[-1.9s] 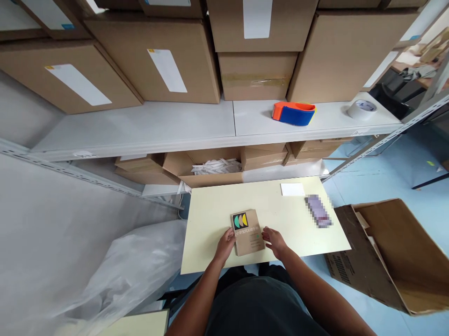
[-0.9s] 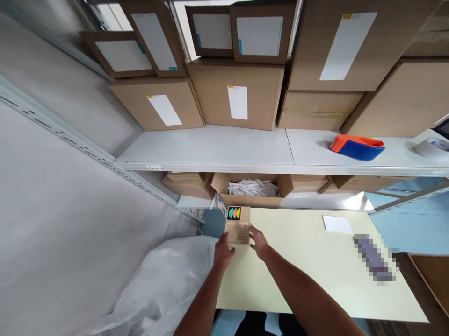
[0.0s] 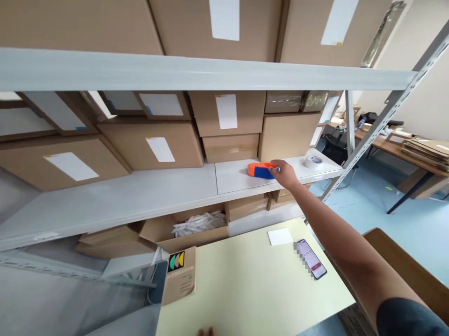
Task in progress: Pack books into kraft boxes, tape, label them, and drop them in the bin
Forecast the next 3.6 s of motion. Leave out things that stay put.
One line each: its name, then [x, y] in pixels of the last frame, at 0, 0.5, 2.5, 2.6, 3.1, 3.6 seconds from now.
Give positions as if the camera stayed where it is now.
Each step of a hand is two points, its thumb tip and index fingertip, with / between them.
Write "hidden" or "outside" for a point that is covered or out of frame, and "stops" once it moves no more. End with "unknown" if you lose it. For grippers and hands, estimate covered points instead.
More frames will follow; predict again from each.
orange and blue tape dispenser: [263, 171] [277, 204] hidden hidden outside outside
right hand: [270, 168]/[270, 164] [288, 217]/[286, 214] outside outside outside outside

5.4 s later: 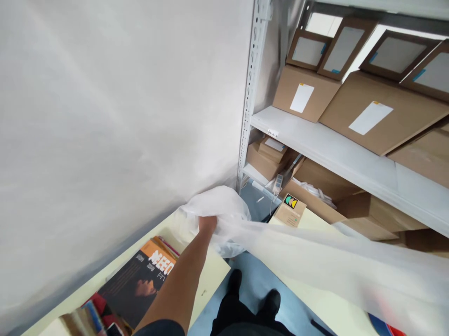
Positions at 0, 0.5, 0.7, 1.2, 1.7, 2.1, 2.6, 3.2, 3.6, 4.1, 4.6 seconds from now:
long white foam sheet: hidden [342, 249] [338, 239] [281, 255] [248, 245] [217, 237] [222, 219] [224, 210] [229, 213] [229, 213] hidden
short white foam sheet: hidden hidden hidden hidden hidden hidden hidden hidden [212, 212] [215, 206] [212, 230]

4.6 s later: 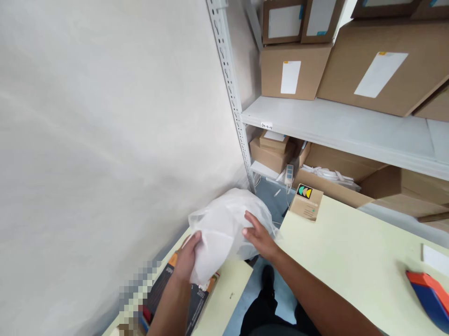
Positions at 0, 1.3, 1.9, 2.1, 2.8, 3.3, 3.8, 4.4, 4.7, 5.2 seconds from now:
tan book with colorful cover design: [306, 202] [306, 202] [307, 197] [314, 206] [348, 253] [356, 272] [354, 272] [357, 272] [358, 267] [333, 252]
short white foam sheet: [216, 241] [330, 259] [324, 258] [320, 258] [345, 269] [317, 253] [316, 253] [320, 255] [325, 254] [319, 247]
left hand: [203, 232]/[208, 230] [319, 229]/[313, 228] [311, 205]/[300, 199] unknown
right hand: [242, 230]/[245, 212] [358, 287]/[348, 265] [389, 287]/[390, 278] [393, 285]/[394, 283] [401, 290]/[397, 285] [410, 295]/[399, 285] [409, 293]/[394, 278] [398, 286]/[399, 284] [395, 278]/[398, 273] [354, 256]/[364, 239]

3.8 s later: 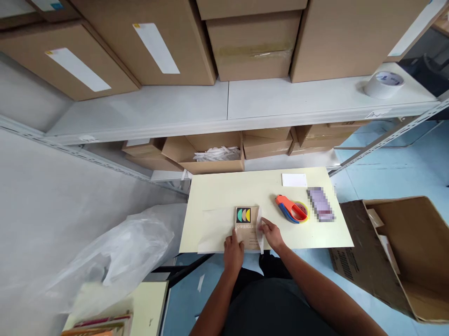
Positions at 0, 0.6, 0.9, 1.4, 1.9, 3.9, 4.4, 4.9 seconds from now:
tan book with colorful cover design: [247, 228] [249, 226] [245, 224] [222, 226] [225, 230] [202, 195] stops
short white foam sheet: [224, 231] [230, 228] [228, 227] [218, 227] [226, 230] [203, 195] stops
left hand: [240, 242]/[234, 229] [247, 242]/[240, 230] [245, 236]/[242, 232] [217, 244]/[218, 236] [206, 245]/[210, 240] [183, 223]/[183, 204] outside outside
right hand: [264, 225]/[260, 219] [259, 225]/[262, 221] [248, 224]/[251, 218] [214, 229]/[226, 207] [225, 223]/[223, 211] [193, 236]/[204, 231] unknown

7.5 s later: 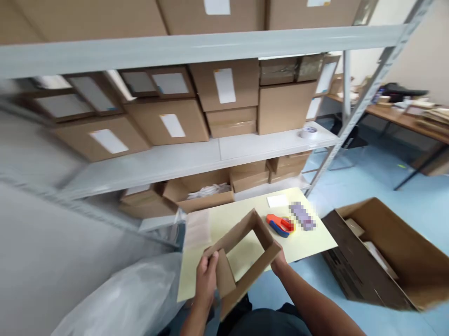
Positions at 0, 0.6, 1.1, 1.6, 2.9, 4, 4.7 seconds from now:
orange and blue tape dispenser: [280, 225] [280, 225] [280, 225] [280, 225] [280, 225] [261, 223] [253, 228]
small kraft box with white labels: [242, 259] [241, 240] [246, 240] [248, 235] [250, 233] [245, 235] [229, 232]
left hand: [217, 252]/[217, 251] [224, 224]/[224, 224] [226, 226]/[231, 229] [236, 234]/[235, 225] [241, 227]/[232, 216] [236, 224]/[225, 217] [223, 222]/[231, 224]
right hand: [267, 234]/[264, 240] [258, 225]/[260, 216] [262, 219]/[261, 211] [270, 235]/[267, 216] [265, 221]/[266, 216] [262, 217]/[267, 219] [245, 227]/[252, 226]

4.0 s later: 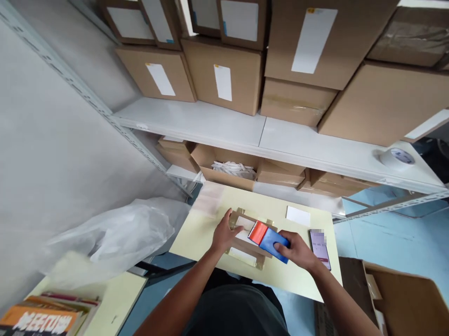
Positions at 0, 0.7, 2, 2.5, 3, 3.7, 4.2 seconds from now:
orange and blue tape dispenser: [269, 241] [258, 239] [242, 230] [241, 229] [242, 228] [257, 241] [256, 245]
small kraft box with white labels: [246, 239] [229, 233] [232, 235] [231, 235] [235, 236] [245, 238] [240, 239]
left hand: [242, 225]/[234, 210] [229, 220]/[237, 225] [217, 221]/[220, 220] [223, 238]/[220, 219] [231, 231]/[231, 211] [238, 251]/[244, 217] [227, 249]/[238, 221]
right hand: [275, 244]/[280, 248] [251, 240]/[259, 242] [231, 225]/[239, 230] [230, 224]/[237, 229] [232, 221]/[242, 229] [256, 236]/[264, 243] [260, 244]/[267, 246]

